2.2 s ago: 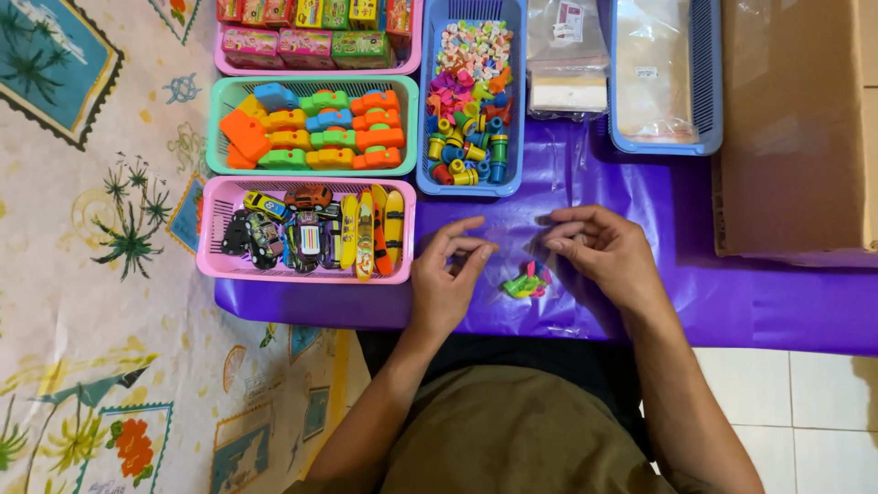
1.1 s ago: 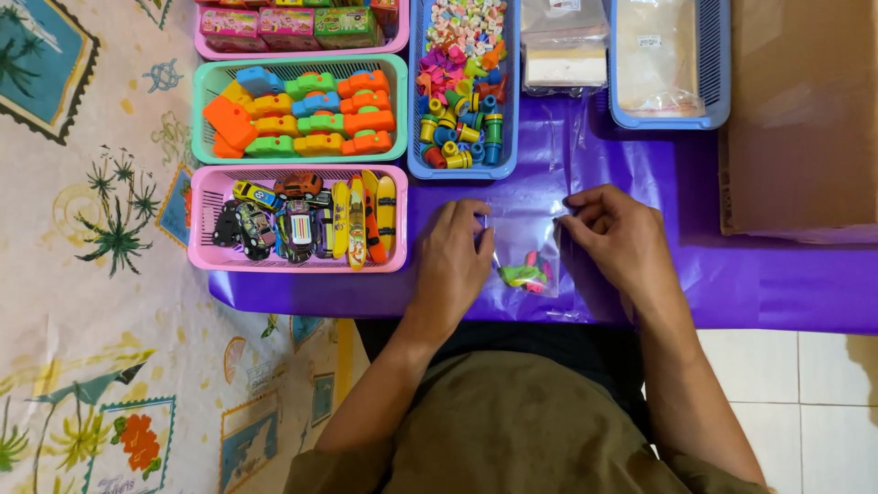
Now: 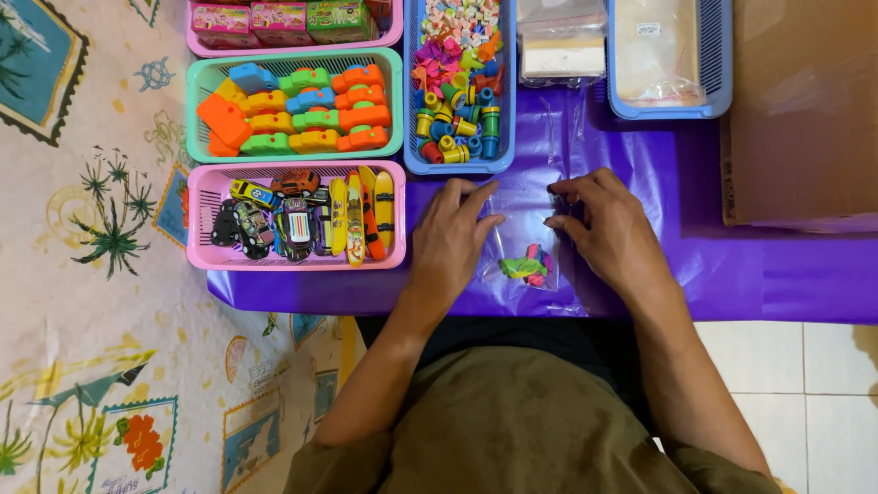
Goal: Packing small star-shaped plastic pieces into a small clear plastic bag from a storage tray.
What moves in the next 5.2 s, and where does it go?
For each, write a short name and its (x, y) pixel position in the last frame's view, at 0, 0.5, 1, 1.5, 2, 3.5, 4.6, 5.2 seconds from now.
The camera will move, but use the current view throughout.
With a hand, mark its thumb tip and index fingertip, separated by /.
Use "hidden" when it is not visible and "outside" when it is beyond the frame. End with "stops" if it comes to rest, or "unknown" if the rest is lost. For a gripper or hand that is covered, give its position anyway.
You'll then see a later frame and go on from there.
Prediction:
left hand: (501, 220)/(494, 187) (501, 223)/(497, 193) (501, 224)/(496, 193) (498, 227)/(496, 202) (500, 226)/(499, 210) (477, 219)/(492, 220) (478, 223)/(491, 223) (484, 228)/(486, 227)
right hand: (556, 219)/(555, 186) (558, 220)/(559, 198) (553, 223)/(549, 199) (553, 222)/(555, 208) (552, 219)/(547, 210) (551, 220)/(544, 218) (544, 222)/(552, 228) (551, 227)/(543, 224)

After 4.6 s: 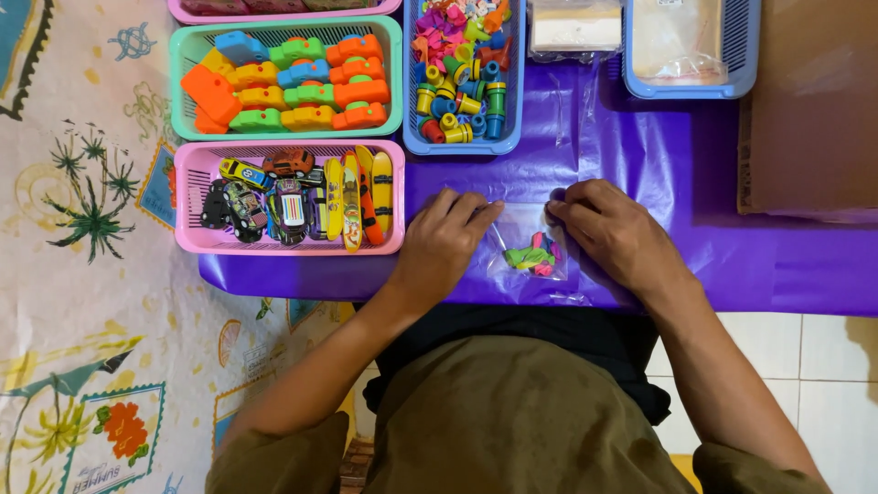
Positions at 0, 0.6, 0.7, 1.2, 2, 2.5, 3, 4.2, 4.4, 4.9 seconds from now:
left hand: (482, 209)/(496, 209) (488, 214)/(491, 213) (488, 214)/(491, 213) (490, 213)/(489, 214) (492, 225)/(493, 220) (490, 240)/(517, 211) (478, 243)/(511, 211) (471, 242)/(504, 212) (476, 244)/(511, 209) (468, 247)/(503, 214)
right hand: (552, 209)/(560, 215) (559, 214)/(550, 210) (559, 214)/(550, 210) (561, 215)/(551, 210) (579, 229)/(557, 211) (580, 216)/(546, 206) (583, 229)/(550, 222) (598, 221)/(550, 217) (582, 227)/(541, 215) (615, 222)/(569, 218)

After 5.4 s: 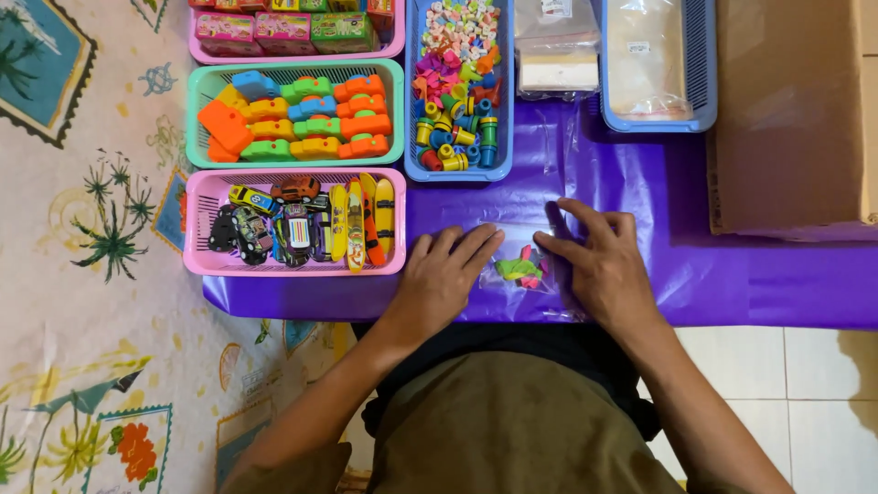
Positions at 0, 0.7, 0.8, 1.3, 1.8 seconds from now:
left hand: (467, 263)/(500, 239) (516, 240)/(520, 223) (513, 246)/(518, 225) (515, 252)/(513, 245) (508, 246)/(508, 238)
right hand: (580, 239)/(538, 238) (529, 250)/(535, 237) (530, 250)/(537, 238) (532, 251)/(536, 217) (547, 246)/(553, 218)

